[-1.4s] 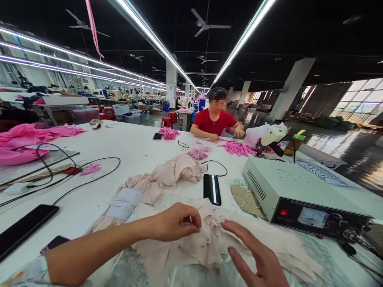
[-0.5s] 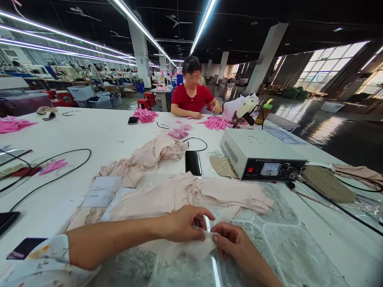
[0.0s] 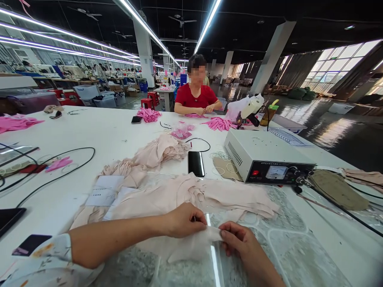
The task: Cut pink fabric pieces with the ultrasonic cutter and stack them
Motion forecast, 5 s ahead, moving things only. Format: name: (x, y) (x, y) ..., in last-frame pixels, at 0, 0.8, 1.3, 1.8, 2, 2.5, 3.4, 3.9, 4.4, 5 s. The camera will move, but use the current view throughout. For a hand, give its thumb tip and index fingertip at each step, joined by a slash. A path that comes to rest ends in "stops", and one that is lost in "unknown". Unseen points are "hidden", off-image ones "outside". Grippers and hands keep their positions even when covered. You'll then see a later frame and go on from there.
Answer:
pale pink sheer fabric piece: (184, 246) (173, 197) (177, 200) hidden hidden hidden hidden hidden hidden hidden
pale pink sheer fabric piece: hidden hidden hidden (227, 197) (226, 202) (228, 258) outside outside stops
left hand: (203, 229)/(205, 235) (168, 188)/(166, 192) (174, 191)/(179, 190) (224, 195)/(223, 191) (227, 192)/(224, 191) (191, 266)/(193, 270) outside/(279, 286) outside outside/(283, 286) outside/(278, 286)
right hand: (219, 229)/(219, 237) (189, 179)/(193, 185) (224, 193)/(225, 192) (253, 217)/(251, 213) (245, 207)/(248, 196) (282, 286)/(257, 261) outside outside unknown

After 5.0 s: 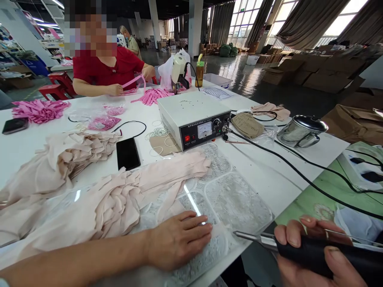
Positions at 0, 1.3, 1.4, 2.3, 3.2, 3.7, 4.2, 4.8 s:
pale pink sheer fabric piece: (183, 269) (181, 271) (180, 271) (180, 272) (176, 275) (176, 275) (171, 277) (168, 279)
black ultrasonic cutter handpiece: (323, 257) (302, 244) (300, 242) (295, 238) (298, 250) (302, 254) (278, 246) (289, 270)
right hand: (325, 239)/(319, 224) (286, 227)/(292, 227) (283, 224)/(288, 224) (279, 221)/(285, 222) (279, 227)/(287, 229) (278, 228)/(285, 229) (259, 223)/(264, 225) (270, 237)/(275, 239)

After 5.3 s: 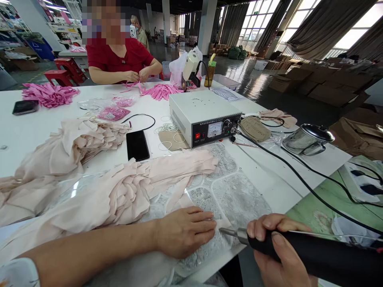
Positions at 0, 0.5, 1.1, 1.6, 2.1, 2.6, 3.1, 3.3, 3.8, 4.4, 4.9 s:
pale pink sheer fabric piece: (177, 263) (167, 265) (171, 253) (180, 236) (181, 232) (179, 237) (173, 242) stops
black ultrasonic cutter handpiece: (312, 253) (338, 264) (341, 234) (330, 213) (329, 212) (325, 212) (313, 229) (313, 227) (310, 221) (306, 224) (302, 225)
left hand: (208, 242)/(215, 234) (206, 241)/(215, 236) (209, 227)/(218, 224) (206, 224)/(211, 221) (205, 224)/(209, 218) (201, 224)/(204, 222) (201, 224)/(203, 225) (200, 225)/(202, 222) (202, 224)/(198, 220) stops
right hand: (273, 229)/(282, 233) (300, 241)/(294, 226) (281, 209)/(293, 196) (276, 194)/(284, 185) (280, 194)/(287, 186) (277, 194)/(285, 186) (279, 211)/(281, 206) (279, 207)/(284, 202) (277, 202)/(281, 198) (279, 209)/(281, 203) (272, 209)/(273, 204)

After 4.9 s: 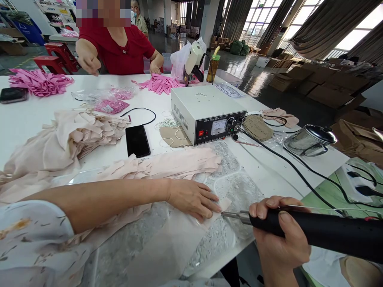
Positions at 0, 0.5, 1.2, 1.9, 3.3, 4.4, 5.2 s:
pale pink sheer fabric piece: (175, 242) (173, 242) (173, 242) (173, 244) (173, 245) (214, 238) (218, 239)
black ultrasonic cutter handpiece: (314, 230) (311, 229) (304, 232) (299, 235) (297, 245) (334, 253) (334, 232)
left hand: (204, 223)/(199, 220) (202, 223)/(199, 219) (202, 222)/(199, 222) (200, 223)/(199, 224) (201, 224)/(200, 224) (203, 256)/(208, 232) (205, 239)/(213, 222)
right hand: (281, 211)/(282, 206) (275, 211)/(279, 211) (268, 214)/(271, 217) (261, 217)/(266, 218) (257, 224)/(263, 227) (299, 226)/(303, 227) (297, 211)/(294, 207)

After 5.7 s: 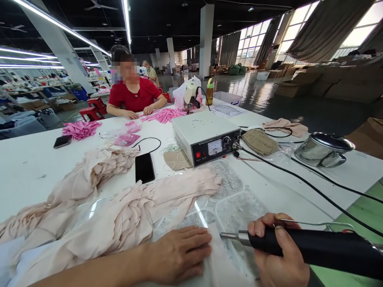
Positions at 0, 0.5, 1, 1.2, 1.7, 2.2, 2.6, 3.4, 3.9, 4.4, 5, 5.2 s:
pale pink sheer fabric piece: (215, 265) (211, 263) (209, 264) (210, 264) (209, 260) (211, 256) (214, 256) (213, 257) (206, 263) (203, 271) stops
black ultrasonic cutter handpiece: (311, 247) (293, 239) (286, 232) (288, 232) (287, 235) (293, 236) (298, 238) (295, 240) (279, 233) (269, 230) stops
left hand: (205, 274)/(212, 252) (205, 276)/(210, 254) (202, 256)/(203, 251) (201, 257)/(204, 251) (202, 257)/(205, 248) (199, 256)/(208, 247) (196, 254)/(211, 247) (199, 255)/(210, 247) (200, 258)/(209, 249) (200, 257)/(208, 253) stops
right hand: (276, 226)/(279, 224) (276, 223)/(279, 220) (261, 218)/(264, 215) (261, 218)/(263, 215) (263, 220)/(264, 217) (265, 222)/(264, 218) (266, 222)/(263, 217) (264, 221)/(263, 217) (261, 220)/(265, 217) stops

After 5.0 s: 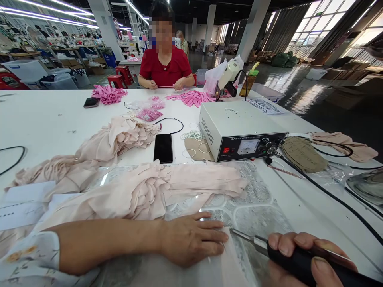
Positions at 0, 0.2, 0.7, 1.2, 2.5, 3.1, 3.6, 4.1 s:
pale pink sheer fabric piece: (212, 269) (213, 269) (212, 268) (212, 269) (231, 274) (239, 279) (238, 279) (241, 281)
black ultrasonic cutter handpiece: (320, 269) (322, 272) (316, 270) (316, 268) outside outside outside outside
left hand: (210, 255)/(219, 252) (210, 254)/(219, 252) (210, 254)/(219, 251) (210, 255)/(219, 252) (220, 265)/(233, 248) (233, 272)/(238, 254) (231, 273)/(235, 255) (237, 277)/(240, 258)
right hand: (309, 255)/(316, 252) (311, 256)/(316, 254) (299, 248)/(301, 256) (301, 251)/(307, 253) (306, 245)/(310, 249) (307, 246)/(311, 248) (310, 246)/(314, 247) (310, 248)/(313, 250)

